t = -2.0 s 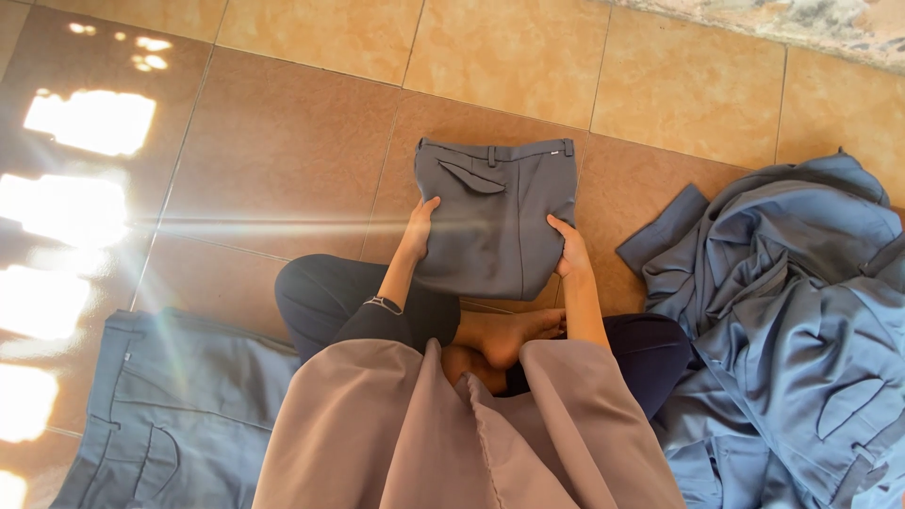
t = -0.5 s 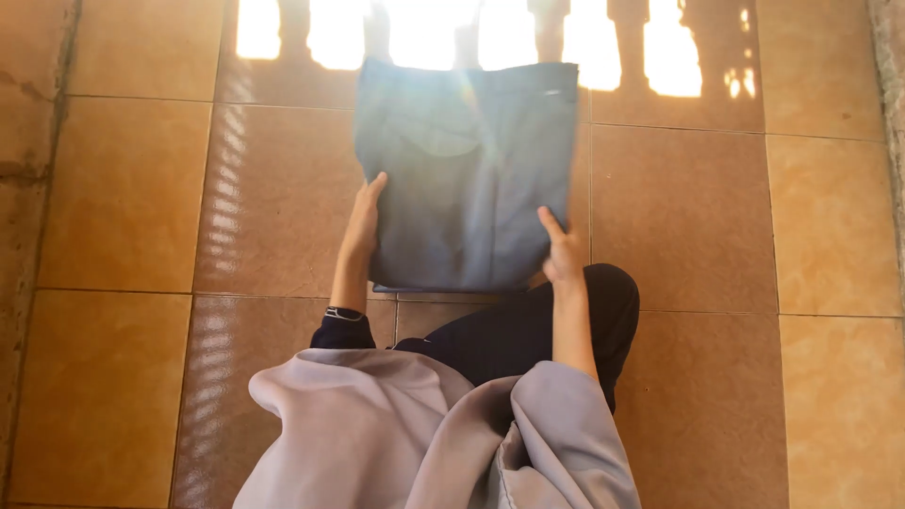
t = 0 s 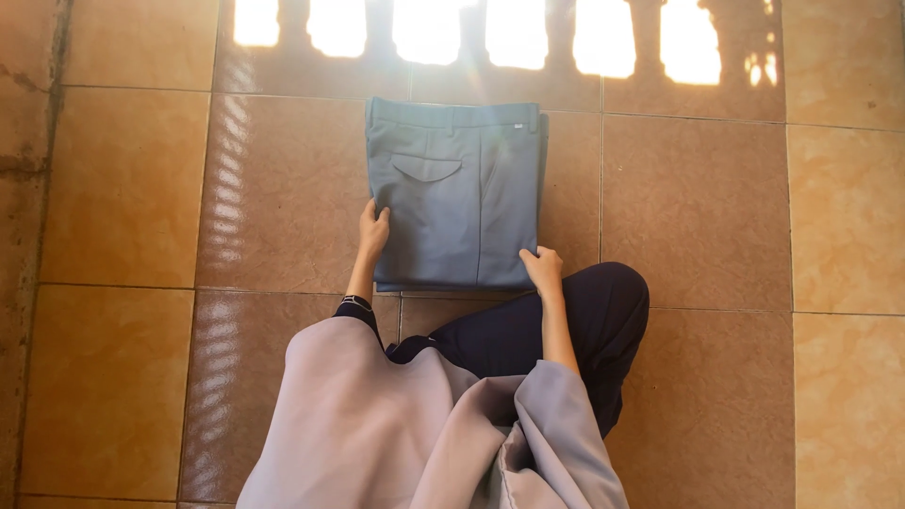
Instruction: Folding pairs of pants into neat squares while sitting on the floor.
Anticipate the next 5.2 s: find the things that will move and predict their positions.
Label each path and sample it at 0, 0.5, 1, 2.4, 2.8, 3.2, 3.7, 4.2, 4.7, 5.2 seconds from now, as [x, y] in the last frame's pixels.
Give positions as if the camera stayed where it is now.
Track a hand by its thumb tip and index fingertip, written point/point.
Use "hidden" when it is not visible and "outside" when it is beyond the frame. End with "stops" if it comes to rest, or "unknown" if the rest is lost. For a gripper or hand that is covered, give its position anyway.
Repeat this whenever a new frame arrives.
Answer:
left hand: [386, 206]/[380, 192] [420, 217]/[389, 184] [454, 228]/[436, 198] [630, 262]/[643, 221] [719, 365]/[753, 336] [751, 478]/[796, 463] outside outside outside outside
right hand: [523, 254]/[526, 253] [495, 236]/[521, 206] [478, 235]/[496, 209] [673, 289]/[716, 275] [756, 426]/[802, 434] outside outside outside outside outside

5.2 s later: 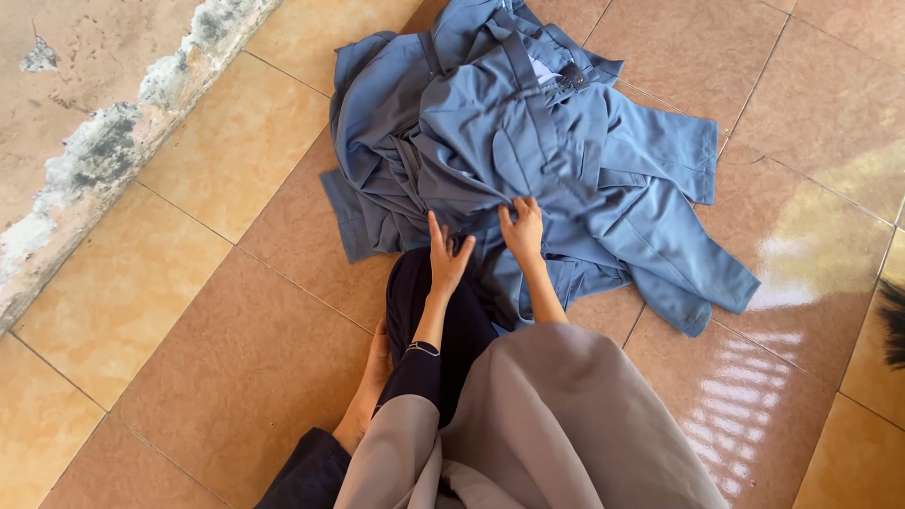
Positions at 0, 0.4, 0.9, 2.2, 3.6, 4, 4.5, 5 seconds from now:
blue-grey pants: [502, 139] [494, 184] [497, 185] [466, 204] [289, 253] [219, 344] [263, 328] [259, 341]
left hand: [472, 237]/[429, 212] [465, 242]/[462, 240] [469, 265]/[456, 243] [419, 248]/[434, 232] [274, 348]/[249, 321] [200, 460]/[118, 457] [280, 403]/[226, 418] [253, 437]/[228, 452]
right hand: [503, 205]/[508, 209] [496, 287]/[489, 281] [472, 244]/[501, 185] [451, 268]/[485, 171] [348, 297]/[338, 241] [300, 326]/[282, 288] [327, 334]/[304, 303] [334, 289]/[328, 287]

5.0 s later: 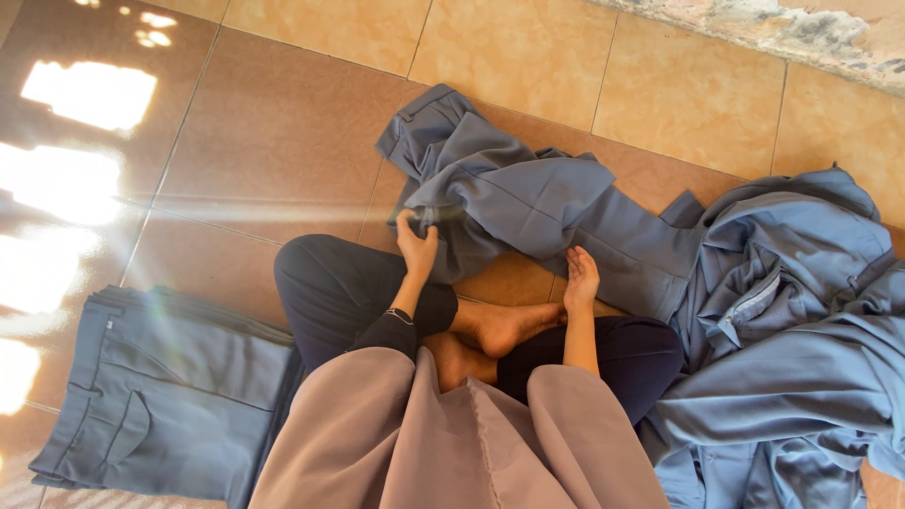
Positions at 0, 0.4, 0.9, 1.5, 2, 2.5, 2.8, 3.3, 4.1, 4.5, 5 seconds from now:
blue-grey pants: [523, 205] [532, 209] [520, 210] [516, 203] [517, 207] [518, 208] [525, 216] [532, 224] [515, 206] [522, 217] [542, 228]
left hand: [430, 228]/[414, 212] [519, 278]/[528, 263] [388, 217]/[368, 193] [382, 213]/[355, 199] [379, 214]/[364, 202] [377, 191]/[360, 204] [390, 202]/[381, 202] [407, 201]/[387, 197] [397, 200]/[391, 192] [414, 223]/[432, 190] [438, 221]/[438, 210]
right hand: [584, 253]/[578, 244] [519, 266]/[543, 243] [461, 234]/[450, 222] [492, 214]/[499, 209] [657, 191]/[710, 203] [448, 197]/[458, 157] [492, 209]/[498, 197] [462, 208]/[481, 172] [549, 155]/[547, 139] [507, 166]/[524, 138] [491, 157]/[516, 162]

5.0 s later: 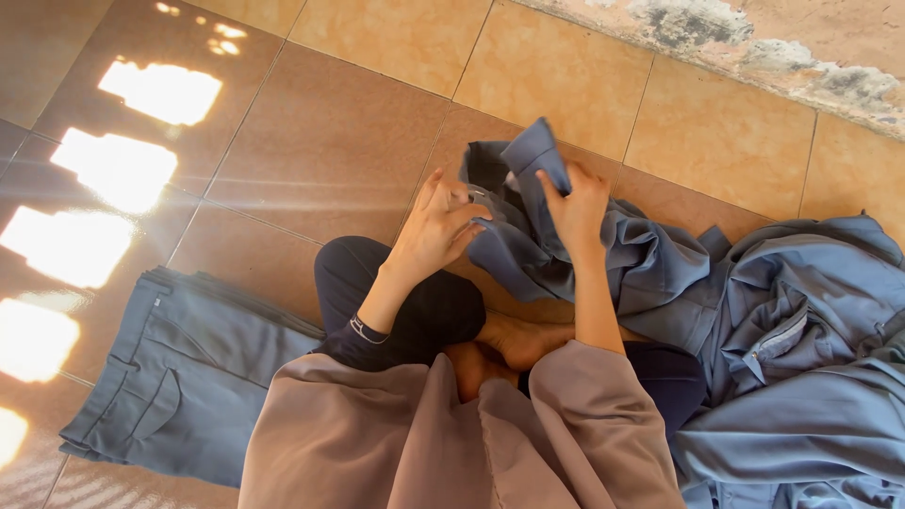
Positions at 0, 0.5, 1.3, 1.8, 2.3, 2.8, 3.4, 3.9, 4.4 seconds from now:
blue-grey pants: [580, 240] [586, 252] [548, 228] [542, 232] [536, 238] [534, 216] [537, 214] [538, 214] [548, 222]
left hand: [481, 226]/[483, 215] [500, 220]/[498, 211] [418, 154]/[421, 147] [424, 155]/[429, 150] [437, 160]/[440, 155] [417, 147]/[417, 139] [384, 215]/[389, 203] [506, 253]/[512, 242] [489, 208]/[490, 203]
right hand: [534, 172]/[557, 178] [512, 218]/[511, 212] [597, 228]/[614, 220] [531, 274]/[543, 274] [511, 279]/[519, 280] [698, 225]/[699, 225] [567, 273]/[575, 274] [577, 254]/[583, 255] [580, 261]/[584, 260]

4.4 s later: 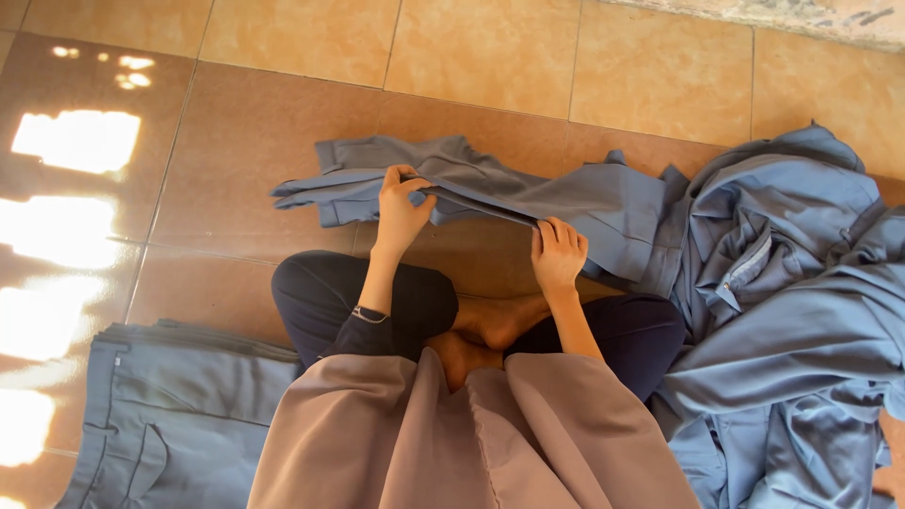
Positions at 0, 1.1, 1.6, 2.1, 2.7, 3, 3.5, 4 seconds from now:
blue-grey pants: [495, 195] [499, 164] [455, 160] [444, 172] [382, 164] [383, 167] [387, 168] [391, 173]
left hand: [431, 192]/[430, 188] [350, 109]/[319, 99] [292, 204]/[285, 195] [439, 241]/[431, 201] [363, 229]/[344, 188] [392, 240]/[381, 194] [394, 240]/[384, 195] [400, 247]/[392, 197]
right hand: [536, 227]/[540, 225] [710, 174]/[715, 152] [581, 242]/[580, 230] [554, 260]/[556, 236] [571, 241]/[590, 231] [591, 232]/[599, 233] [595, 242]/[620, 239] [629, 219]/[639, 225]

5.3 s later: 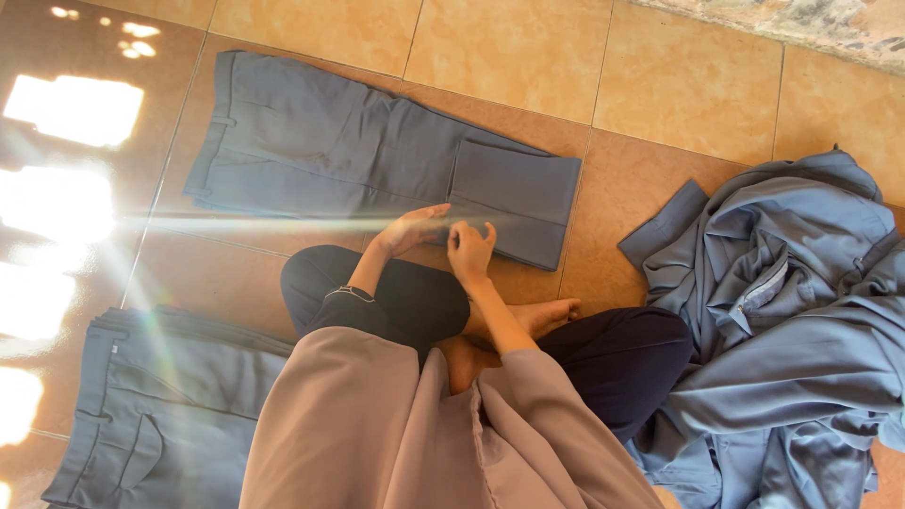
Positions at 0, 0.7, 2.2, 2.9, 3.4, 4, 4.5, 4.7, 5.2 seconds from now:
blue-grey pants: [389, 163] [388, 162] [492, 188] [502, 195] [479, 188] [463, 183] [441, 183] [440, 183] [451, 180]
left hand: [437, 208]/[448, 204] [450, 232]/[452, 227] [415, 211]/[408, 194] [421, 222]/[398, 191] [433, 214]/[424, 197] [461, 201]/[456, 190] [364, 199]/[328, 179] [443, 228]/[432, 197] [441, 246]/[455, 226]
right hand: [453, 234]/[454, 237] [536, 242]/[546, 232] [658, 254]/[673, 250] [619, 239]/[625, 232] [525, 238]/[537, 223] [505, 241]/[516, 225] [522, 249]/[530, 226] [501, 246]/[511, 228] [488, 274]/[490, 264]

